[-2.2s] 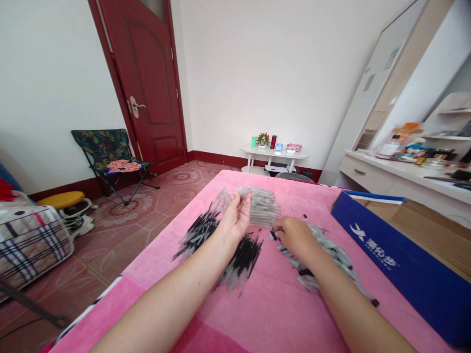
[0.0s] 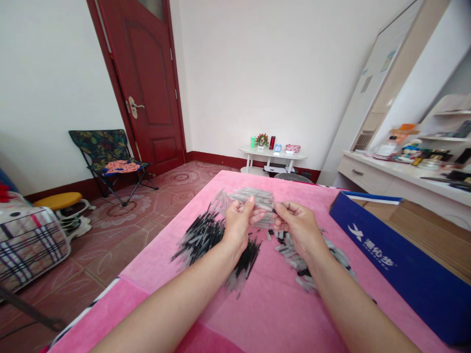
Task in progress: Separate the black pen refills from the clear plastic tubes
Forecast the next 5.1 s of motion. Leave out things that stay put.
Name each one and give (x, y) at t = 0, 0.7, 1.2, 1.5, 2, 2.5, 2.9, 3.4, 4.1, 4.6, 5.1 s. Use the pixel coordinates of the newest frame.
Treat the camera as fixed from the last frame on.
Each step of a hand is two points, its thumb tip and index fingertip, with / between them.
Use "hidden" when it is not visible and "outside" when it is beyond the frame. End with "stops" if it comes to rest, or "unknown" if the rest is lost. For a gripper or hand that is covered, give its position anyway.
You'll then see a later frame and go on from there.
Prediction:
left hand: (255, 198)/(253, 202) (256, 198)/(252, 202) (256, 199)/(252, 203) (253, 200)/(248, 203) (257, 201)/(252, 202) (257, 200)/(250, 201) (256, 200)/(250, 202) (256, 200)/(252, 203) (248, 195)/(254, 193) (264, 212)/(264, 202) (264, 219)/(266, 210)
right hand: (276, 204)/(276, 210) (276, 204)/(276, 210) (275, 206)/(276, 211) (267, 211)/(270, 212) (275, 208)/(276, 222) (277, 205)/(275, 220) (278, 205)/(277, 218) (273, 208)/(275, 221) (271, 235)/(272, 233) (278, 220)/(276, 216) (291, 210)/(286, 205)

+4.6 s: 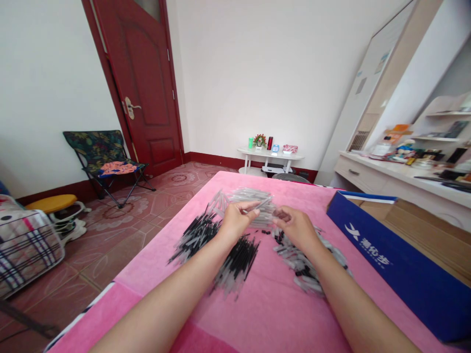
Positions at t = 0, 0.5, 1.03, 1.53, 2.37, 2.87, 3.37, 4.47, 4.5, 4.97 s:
clear plastic pen tube: (255, 207) (260, 212) (261, 214) (263, 216) (267, 217) hidden hidden hidden hidden hidden
left hand: (261, 213)/(261, 203) (262, 220)/(264, 211) (263, 220)/(265, 213) (262, 219)/(266, 214) (265, 223)/(268, 216) (258, 206)/(262, 202) (255, 203)/(260, 199) (245, 206)/(249, 202) (245, 206)/(249, 202) (247, 210)/(252, 206)
right hand: (275, 221)/(274, 217) (288, 211)/(283, 206) (283, 213)/(279, 209) (282, 213)/(280, 210) (279, 220)/(273, 218) unknown

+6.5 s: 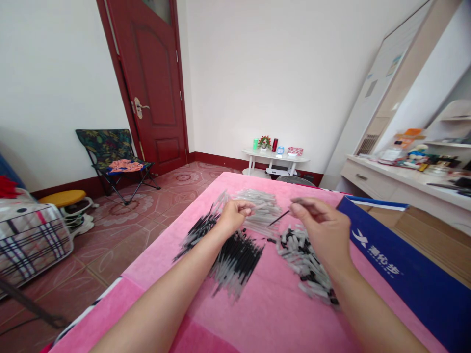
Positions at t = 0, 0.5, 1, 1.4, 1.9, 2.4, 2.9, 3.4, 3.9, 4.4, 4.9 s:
clear plastic pen tube: (249, 208) (258, 211) (250, 201) (254, 204) (259, 206) (262, 216) (268, 216) stops
black pen refill: (283, 216) (295, 204) hidden hidden hidden hidden hidden hidden hidden hidden hidden
small black end plug: hidden hidden hidden hidden hidden (289, 211) (287, 216) (285, 218) (286, 219) (284, 217) (285, 221)
left hand: (251, 211)/(256, 207) (259, 215)/(264, 212) (253, 202)/(252, 198) (257, 204)/(256, 199) (264, 209)/(261, 204) (264, 220)/(269, 214) (263, 223)/(270, 216) stops
right hand: (296, 208)/(292, 203) (318, 199)/(317, 194) (287, 215)/(283, 213) (279, 235)/(273, 235) (275, 242)/(272, 242) (292, 214)/(289, 210) (290, 217)/(288, 214) (290, 219)/(285, 216) (289, 215)/(290, 226) (286, 219)/(286, 223) (288, 217)/(290, 231)

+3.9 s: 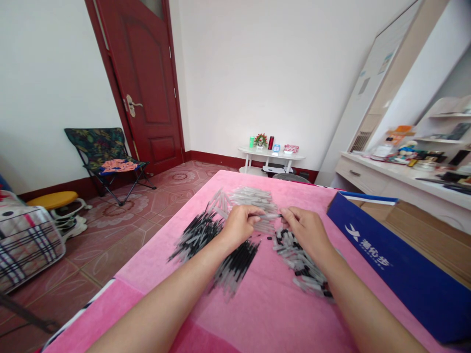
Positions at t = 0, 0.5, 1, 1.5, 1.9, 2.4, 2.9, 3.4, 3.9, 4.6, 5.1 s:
clear plastic pen tube: (263, 216) (264, 214) (263, 217) (263, 216) (253, 205) (251, 206) (247, 205) (245, 202) (247, 204) (250, 207) (251, 209)
small black end plug: (280, 216) (278, 214) (280, 218) (279, 217) (255, 186) (246, 185) (232, 190) (224, 193) (226, 196) (227, 196) (227, 200)
left hand: (259, 219)/(267, 214) (258, 218)/(267, 214) (259, 219)/(268, 215) (256, 217)/(267, 214) (257, 207)/(257, 200) (254, 205)/(253, 200) (250, 202)/(244, 201) (245, 199)/(243, 200) (250, 202)/(246, 202) (256, 204)/(248, 205) (256, 206)/(248, 207)
right hand: (283, 212)/(284, 223) (281, 216)/(281, 219) (282, 213)/(285, 228) (286, 210)/(282, 225) (285, 237)/(275, 231) (278, 238)/(276, 236) (276, 218)/(272, 211) (273, 218)/(269, 212) (271, 217)/(269, 213) (271, 220)/(272, 217) (271, 220)/(273, 219)

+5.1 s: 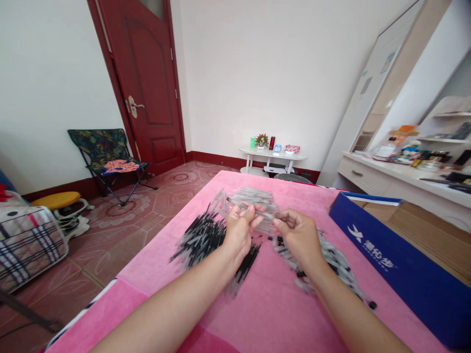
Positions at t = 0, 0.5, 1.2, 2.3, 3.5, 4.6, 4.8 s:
clear plastic pen tube: (252, 209) (349, 183) hidden hidden hidden hidden hidden
black pen refill: hidden hidden hidden hidden (269, 230) (245, 196) (247, 197)
translucent pen cap: (272, 218) (378, 189) hidden hidden hidden hidden hidden
left hand: (257, 206)/(249, 207) (263, 210)/(265, 210) (260, 208)/(261, 205) (253, 203)/(254, 200) (274, 226)/(273, 229) (249, 194)/(247, 191) (249, 195)/(248, 191)
right hand: (272, 220)/(274, 219) (365, 190)/(366, 182) (387, 227)/(396, 226) (249, 265)/(251, 272) (282, 234)/(274, 231) (268, 239)/(260, 233) (270, 238)/(264, 231)

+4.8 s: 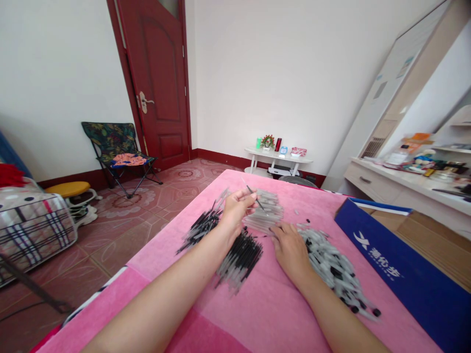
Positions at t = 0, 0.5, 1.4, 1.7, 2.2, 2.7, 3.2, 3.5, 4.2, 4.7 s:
black pen refill: (255, 197) (260, 202) (271, 226) (280, 230) (289, 242) (314, 207) (306, 211) (304, 211) hidden hidden
clear plastic pen tube: hidden hidden (281, 226) (285, 228) (278, 221) (262, 207) (264, 210) (267, 214) (268, 210) (261, 208)
left hand: (258, 195)/(256, 191) (263, 199)/(263, 195) (277, 217)/(276, 222) (285, 223)/(285, 226) (294, 237)/(291, 242) (256, 203)/(257, 200) (261, 206)/(263, 203) (267, 210)/(270, 205) (265, 208)/(266, 203) (259, 206)/(259, 201)
right hand: (276, 238)/(269, 231) (269, 242)/(259, 233) (284, 229)/(283, 229) (283, 228)/(280, 229) (290, 220)/(289, 222) (338, 206)/(338, 205) (321, 213)/(322, 210) (319, 213)/(320, 210) (290, 223)/(288, 216) (278, 242)/(276, 244)

